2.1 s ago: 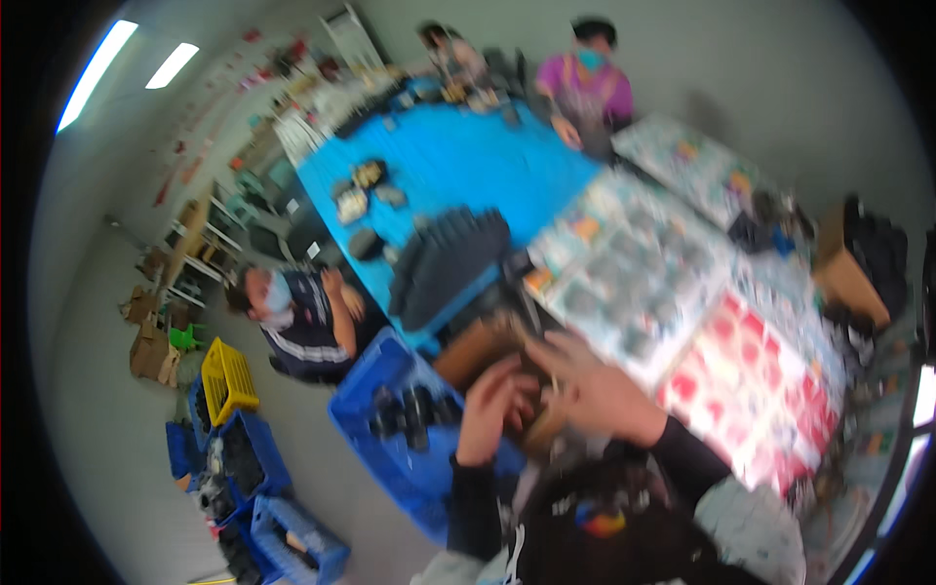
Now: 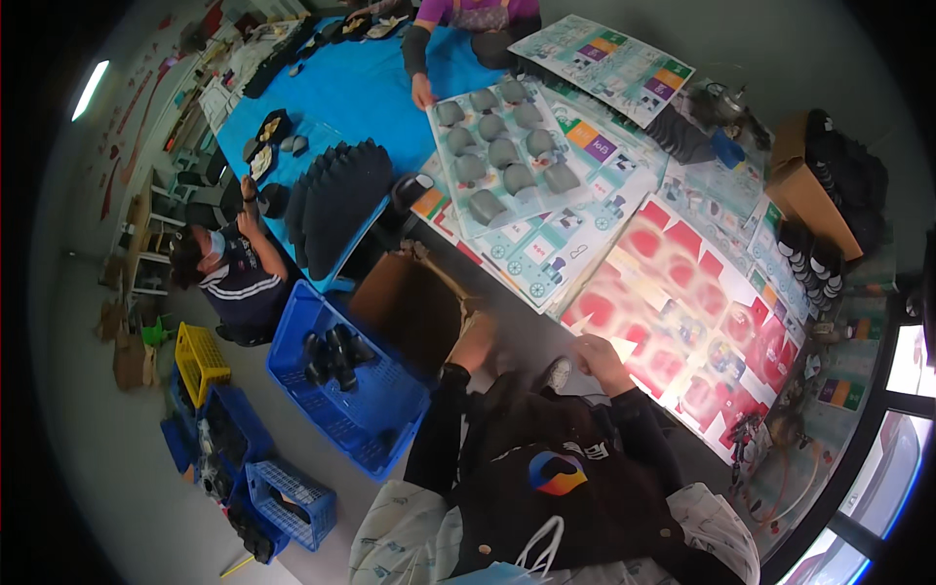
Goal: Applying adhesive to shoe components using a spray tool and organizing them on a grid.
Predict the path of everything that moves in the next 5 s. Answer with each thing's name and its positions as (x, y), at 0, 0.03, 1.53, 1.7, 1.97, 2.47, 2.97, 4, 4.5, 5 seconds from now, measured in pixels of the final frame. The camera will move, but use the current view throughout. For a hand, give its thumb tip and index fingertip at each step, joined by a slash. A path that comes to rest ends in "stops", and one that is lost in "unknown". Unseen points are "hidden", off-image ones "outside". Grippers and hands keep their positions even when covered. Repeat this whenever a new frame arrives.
left hand: (488, 344)/(482, 335) (483, 338)/(477, 331) (533, 331)/(534, 327) (488, 359)/(489, 356) (373, 409)/(377, 413) (355, 354)/(340, 346) (187, 456)/(214, 458) outside outside/(372, 561) (478, 298)/(480, 300)
right hand: (571, 346)/(566, 347) (571, 347)/(564, 347) (557, 348)/(550, 346) (565, 348)/(558, 348) (522, 347)/(517, 349) (419, 397)/(417, 390) (257, 501)/(244, 483) unknown

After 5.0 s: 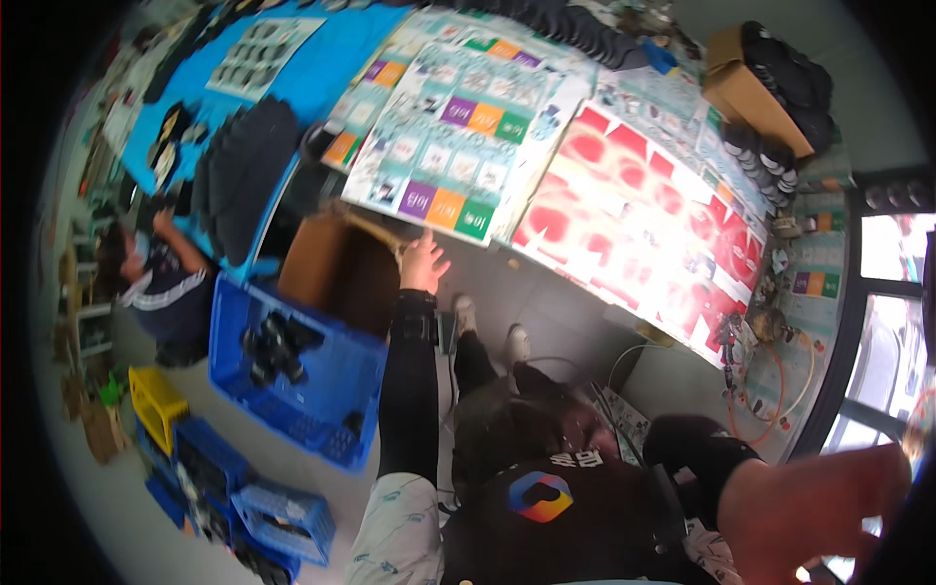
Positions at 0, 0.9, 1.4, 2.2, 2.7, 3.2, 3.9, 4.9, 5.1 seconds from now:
black toe cap: (306, 338) (306, 338) (306, 338) (314, 339) (335, 352) (585, 195) (584, 145) (593, 146) (593, 146)
black toe cap: hidden hidden hidden hidden hidden (299, 368) (402, 295) (616, 194) (617, 198)
black toe cap: (354, 423) (361, 420) (364, 418) (336, 386) (327, 331) (301, 376) (406, 304) (621, 183) (622, 187)
black toe cap: hidden hidden hidden hidden hidden (296, 363) (401, 299) (625, 186) (625, 190)
left hand: (425, 228)/(426, 233) (318, 394)/(321, 390) (367, 426)/(345, 413) (330, 389)/(330, 387) (336, 334)/(329, 337) (317, 377)/(305, 367) (409, 318)/(397, 300) (610, 182)/(603, 182) (602, 180)/(597, 182)

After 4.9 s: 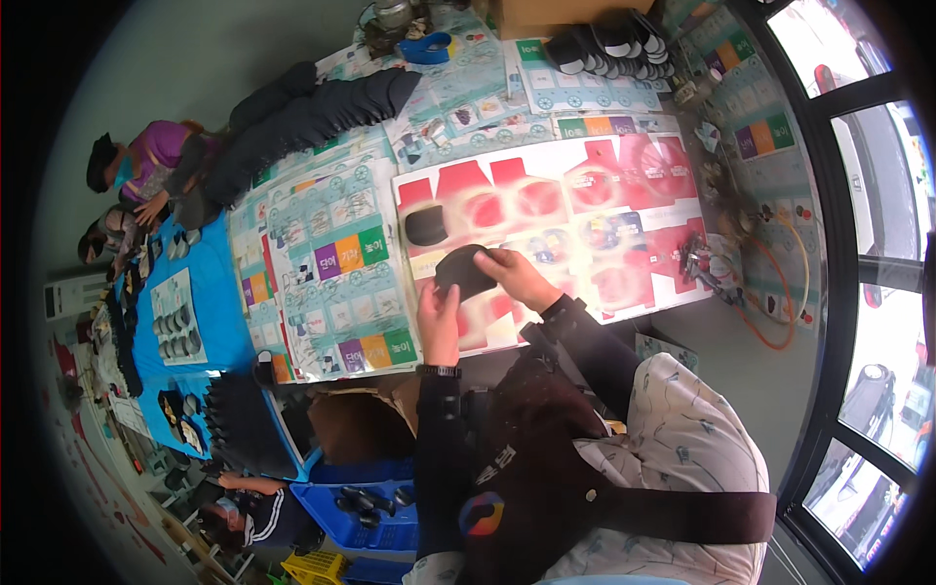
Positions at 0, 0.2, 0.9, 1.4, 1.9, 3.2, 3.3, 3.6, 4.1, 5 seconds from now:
black toe cap: (471, 268) (479, 260) (464, 217) (479, 212) stops
black toe cap: (456, 278) (464, 269) (455, 274) (538, 200) stops
black toe cap: (464, 272) (472, 264) (464, 268) (599, 189) stops
black toe cap: hidden hidden hidden hidden hidden hidden hidden (357, 467) (384, 473) (438, 266)
black toe cap: hidden hidden hidden hidden hidden hidden hidden (365, 476) (403, 474) (384, 441)
black toe cap: hidden hidden hidden hidden hidden (359, 507) (358, 507) (362, 495) (404, 504) (375, 460)
left hand: (447, 285)/(448, 277) (446, 276)/(447, 273) (441, 276)/(447, 272) (524, 199)/(519, 206) (514, 227)/(500, 213) (367, 501)/(371, 498) (366, 501)/(368, 498) (368, 484)/(373, 484) (391, 483)/(393, 474) (385, 464)/(388, 455)
right hand: (478, 262)/(476, 265) (499, 239)/(498, 253) (487, 235)/(495, 226) (606, 186)/(612, 185) (626, 195)/(622, 183) (373, 493)/(377, 486) (373, 494)/(377, 487) (387, 492)/(389, 487) (412, 495)/(397, 499) (442, 274)/(453, 268)

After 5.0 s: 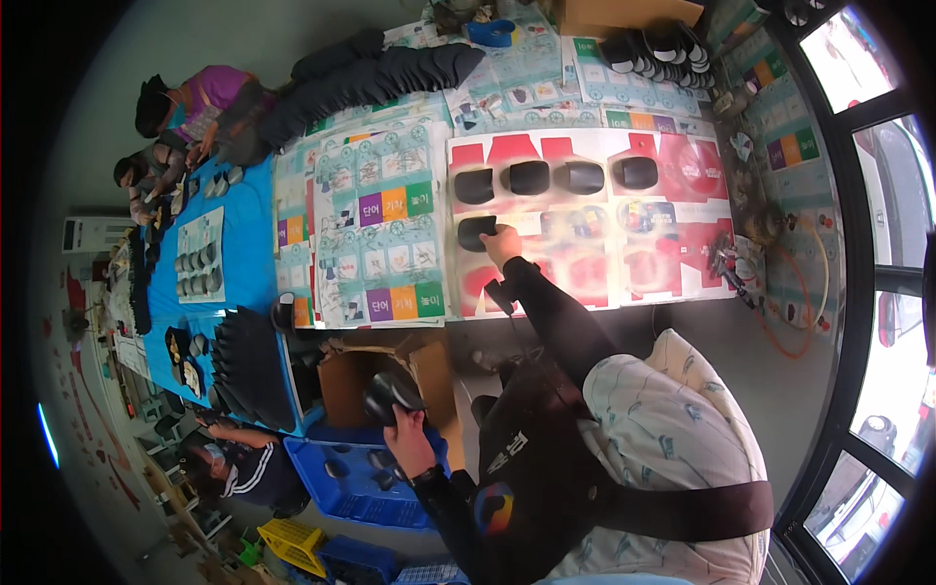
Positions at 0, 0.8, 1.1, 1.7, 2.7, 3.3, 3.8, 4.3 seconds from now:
black toe cap: (396, 390) (505, 251) (525, 231) stops
black toe cap: (385, 402) (474, 296) (454, 325) (542, 276) hidden (575, 248) stops
left hand: (393, 413)/(397, 406) (475, 307)/(483, 300) (450, 338)/(457, 328) (510, 301)/(528, 305) (447, 499)/(450, 498) (425, 491)/(428, 486) (375, 541)/(383, 510) (375, 551)/(369, 531)
right hand: (481, 238)/(491, 235) (529, 256)/(529, 250) (538, 234)/(543, 234) (548, 291)/(547, 273) (565, 244)/(568, 236) (406, 389)/(404, 384) (390, 370)/(375, 359) (376, 443)/(343, 413)

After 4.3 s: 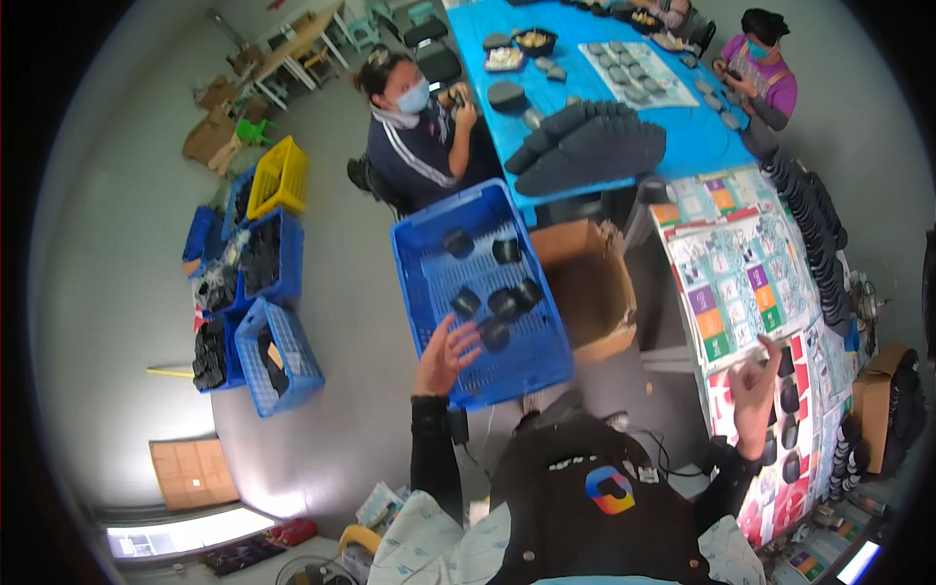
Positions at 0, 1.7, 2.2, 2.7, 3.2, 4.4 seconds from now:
left hand: (441, 331)/(455, 315) (646, 340)/(648, 323) (649, 369)/(652, 356) (640, 362)/(642, 354) (564, 317)/(566, 315) (594, 379)/(610, 376)
right hand: (739, 369)/(758, 336) (709, 469)/(701, 470) (716, 501)/(710, 498) (703, 502)/(698, 499) outside (656, 445)/(685, 407)

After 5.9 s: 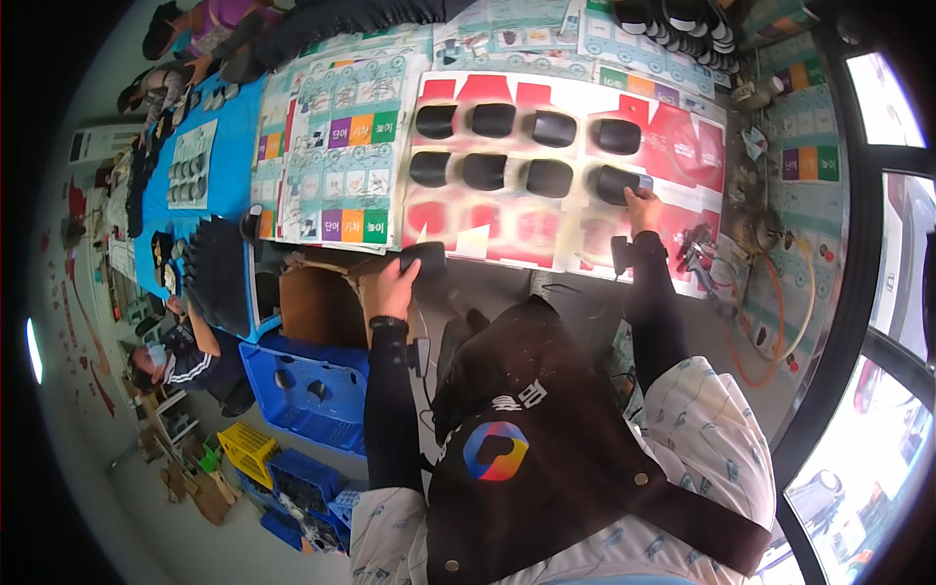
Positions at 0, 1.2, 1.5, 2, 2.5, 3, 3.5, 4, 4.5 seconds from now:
black toe cap: (423, 260) (406, 236) stops
black toe cap: (347, 400) (347, 400) (347, 400) (387, 362) (366, 351) (355, 346) (342, 380) (359, 386) (358, 371)
black toe cap: (312, 380) (312, 380) (312, 380) (312, 380) (312, 380) (311, 367) (294, 405) (281, 453) (304, 462)
left hand: (418, 261)/(418, 258) (304, 455)/(294, 446) (289, 455)/(287, 444) (367, 367)/(352, 368) (353, 359)/(357, 362) (341, 349)/(339, 354) (326, 385)/(323, 379) (342, 414)/(341, 391) (349, 405)/(363, 391)
right hand: (622, 188)/(628, 192) outside (304, 578)/(292, 573) (268, 427)/(259, 419) (270, 410)/(266, 398) (286, 399)/(286, 389) (301, 397)/(300, 387) (348, 407)/(329, 393) (356, 383)/(352, 373)

